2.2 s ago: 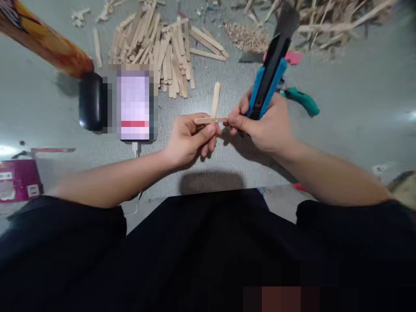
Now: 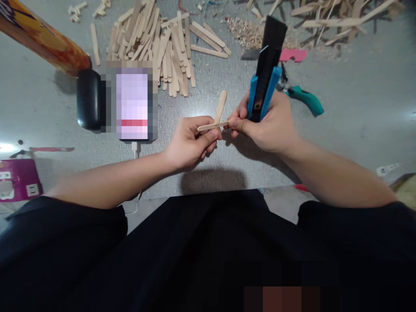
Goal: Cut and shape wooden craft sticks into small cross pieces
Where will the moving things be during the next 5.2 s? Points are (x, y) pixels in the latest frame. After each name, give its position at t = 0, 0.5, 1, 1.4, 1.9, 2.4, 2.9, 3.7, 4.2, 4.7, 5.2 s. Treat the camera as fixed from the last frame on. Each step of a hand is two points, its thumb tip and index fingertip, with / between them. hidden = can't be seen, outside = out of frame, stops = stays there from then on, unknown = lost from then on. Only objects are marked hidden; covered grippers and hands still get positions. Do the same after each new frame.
blue utility knife: (265, 80) (249, 85) (251, 92) (241, 112) (242, 112) (239, 113) (238, 116) (240, 113) (239, 114) (238, 118) (237, 120)
slotted wooden craft stick: (220, 111) (220, 105) (213, 98) (204, 90) (204, 89) (202, 90) (203, 94) (202, 90) (203, 91) (206, 97) (206, 97)
slotted wooden craft stick: (216, 126) (216, 121) (211, 113) (206, 107) (204, 107) (202, 106) (203, 110) (202, 107) (203, 108) (204, 113) (204, 113)
left hand: (231, 129)/(219, 141) (229, 125)/(220, 135) (221, 115)/(217, 124) (212, 109)/(213, 118) (211, 111)/(212, 119) (210, 112)/(211, 119) (209, 116)/(214, 124) (211, 112)/(209, 122) (212, 113)/(210, 123) (207, 118)/(208, 127) (211, 117)/(210, 129)
right hand: (219, 125)/(244, 119) (215, 122)/(237, 116) (245, 109)/(243, 110) (232, 122)/(244, 118) (231, 117)/(240, 118) (227, 115)/(239, 123) (227, 121)/(250, 126) (227, 115)/(253, 125) (225, 119)/(255, 125) (226, 122)/(257, 128) (221, 124)/(253, 128)

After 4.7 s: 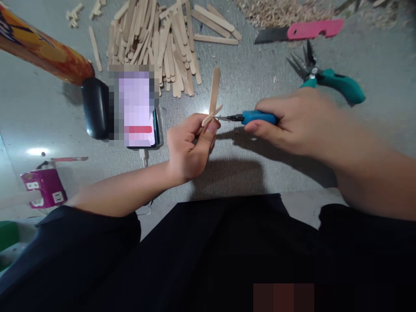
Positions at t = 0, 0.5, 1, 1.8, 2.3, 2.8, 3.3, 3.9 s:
blue utility knife: (254, 117) (251, 119) (255, 112) (254, 115) (254, 118) (255, 119) (280, 79) (287, 64)
slotted wooden craft stick: (214, 96) (214, 97) (212, 94) (215, 96) (216, 99) (219, 101) (225, 100) (212, 99)
slotted wooden craft stick: (213, 115) (213, 115) (211, 113) (212, 114) (215, 117) (218, 119) (225, 119) (246, 87)
left hand: (217, 121)/(218, 130) (221, 120)/(220, 133) (219, 114)/(218, 128) (220, 115)/(220, 129) (220, 121)/(222, 133) (223, 123)/(223, 136) (232, 122)/(226, 135) (223, 116)/(219, 131)
right hand: (239, 125)/(276, 127) (233, 125)/(271, 127) (237, 121)/(277, 123) (237, 125)/(276, 125) (237, 129)/(268, 129) (241, 130)/(274, 127) (238, 113)/(247, 110) (268, 87)/(266, 87)

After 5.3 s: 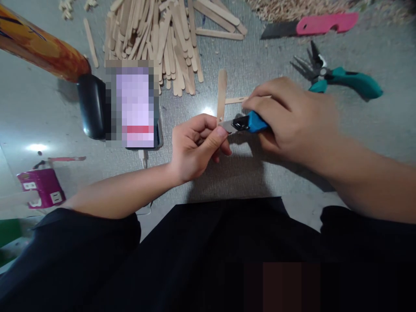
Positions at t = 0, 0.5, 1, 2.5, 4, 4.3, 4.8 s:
blue utility knife: (254, 122) (255, 126) (256, 128) (254, 137) (262, 125) (262, 125) (255, 134)
slotted wooden craft stick: (222, 102) (223, 104) (226, 110) (231, 127) (228, 116) (228, 116) (227, 123)
left hand: (230, 127)/(225, 139) (230, 125)/(224, 142) (231, 129)/(231, 146) (246, 158)/(230, 163) (247, 140)/(234, 153) (245, 139)/(235, 157) (248, 149)/(232, 162)
right hand: (252, 118)/(237, 109) (245, 127)/(239, 110) (240, 138)/(242, 119) (235, 149)/(247, 136) (243, 137)/(255, 122) (244, 135)/(255, 126) (236, 143)/(247, 132)

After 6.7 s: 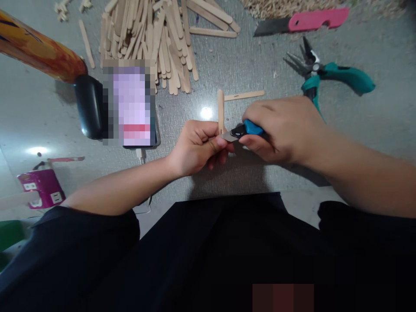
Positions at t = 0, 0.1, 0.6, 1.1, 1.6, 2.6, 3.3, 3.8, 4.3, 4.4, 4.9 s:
blue utility knife: (251, 128) (250, 128) (251, 122) (254, 118) (254, 119) (249, 128) (252, 122) (255, 119) (257, 116) (257, 116) (258, 120)
slotted wooden craft stick: (221, 117) (221, 117) (220, 110) (217, 105) (216, 105) (219, 115) (219, 108) (217, 106) (217, 105) (218, 105) (222, 109)
left hand: (244, 142)/(230, 152) (245, 140)/(230, 151) (240, 131)/(232, 143) (232, 124)/(230, 142) (231, 123)/(231, 142) (244, 142)/(231, 152) (238, 128)/(233, 144) (235, 121)/(231, 140) (235, 122)/(230, 139) (235, 121)/(231, 140) (241, 129)/(234, 144)
right hand: (232, 137)/(240, 126) (234, 134)/(236, 125) (232, 138)/(241, 111) (236, 137)/(246, 108) (236, 135)/(243, 110) (236, 144)/(232, 126) (233, 144)/(236, 106) (238, 138)/(241, 114) (240, 128)/(243, 115) (239, 129)/(243, 117) (242, 130)/(250, 128)

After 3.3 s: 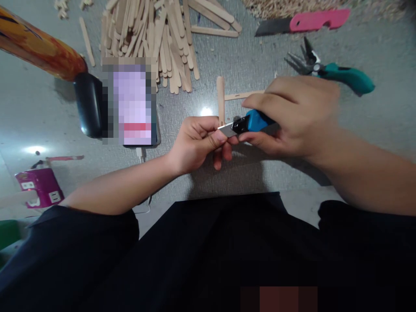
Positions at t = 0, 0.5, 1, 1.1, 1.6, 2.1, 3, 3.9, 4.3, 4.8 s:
blue utility knife: (253, 121) (256, 118) (258, 115) (258, 116) (259, 119) (256, 126) (252, 127) (258, 123) (257, 126) (252, 136)
slotted wooden craft stick: (221, 107) (218, 104) (219, 103) (220, 103) (224, 108) (225, 115) (226, 115) (223, 112) (225, 115) (228, 126)
left hand: (240, 126)/(234, 143) (237, 119)/(232, 139) (237, 120)/(231, 138) (237, 119)/(232, 139) (243, 127)/(235, 142) (246, 139)/(233, 152) (248, 142)/(235, 152) (245, 136)/(234, 147) (246, 141)/(235, 150) (251, 159)/(230, 162)
right hand: (234, 143)/(237, 105) (239, 137)/(242, 114) (241, 126)/(244, 114) (240, 127)/(244, 116) (243, 129)/(251, 127) (238, 136)/(263, 134) (234, 135)/(238, 121) (237, 135)/(249, 122) (237, 134)/(263, 132) (229, 143)/(247, 139)

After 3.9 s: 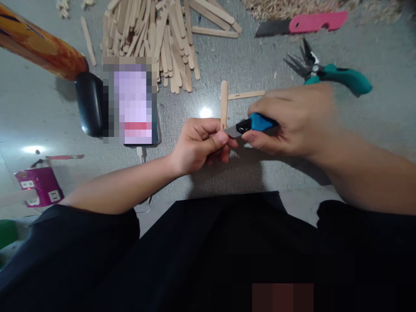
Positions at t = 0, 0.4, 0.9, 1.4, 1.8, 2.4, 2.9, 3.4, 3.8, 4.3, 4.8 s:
blue utility knife: (257, 122) (257, 126) (252, 136) (253, 129) (260, 119) (259, 119) (259, 118) (256, 125) (252, 134) (255, 130) (258, 124)
slotted wooden craft stick: (224, 111) (225, 114) (228, 125) (227, 116) (226, 112) (232, 108) (228, 105) (226, 110) (229, 121) (231, 110) (230, 107)
left hand: (245, 135)/(234, 146) (246, 140)/(236, 149) (251, 157)/(230, 161) (251, 145)/(233, 153) (246, 138)/(235, 149) (238, 133)/(222, 134) (235, 128)/(216, 132) (237, 135)/(214, 135) (244, 149)/(213, 144) (239, 139)/(218, 136) (237, 134)/(216, 133)
right hand: (237, 134)/(249, 121) (237, 133)/(263, 132) (229, 142)/(247, 138) (234, 137)/(242, 123) (239, 129)/(245, 114) (241, 127)/(256, 126) (240, 126)/(253, 126) (238, 132)/(255, 133) (231, 142)/(243, 139) (235, 139)/(245, 134) (237, 132)/(251, 127)

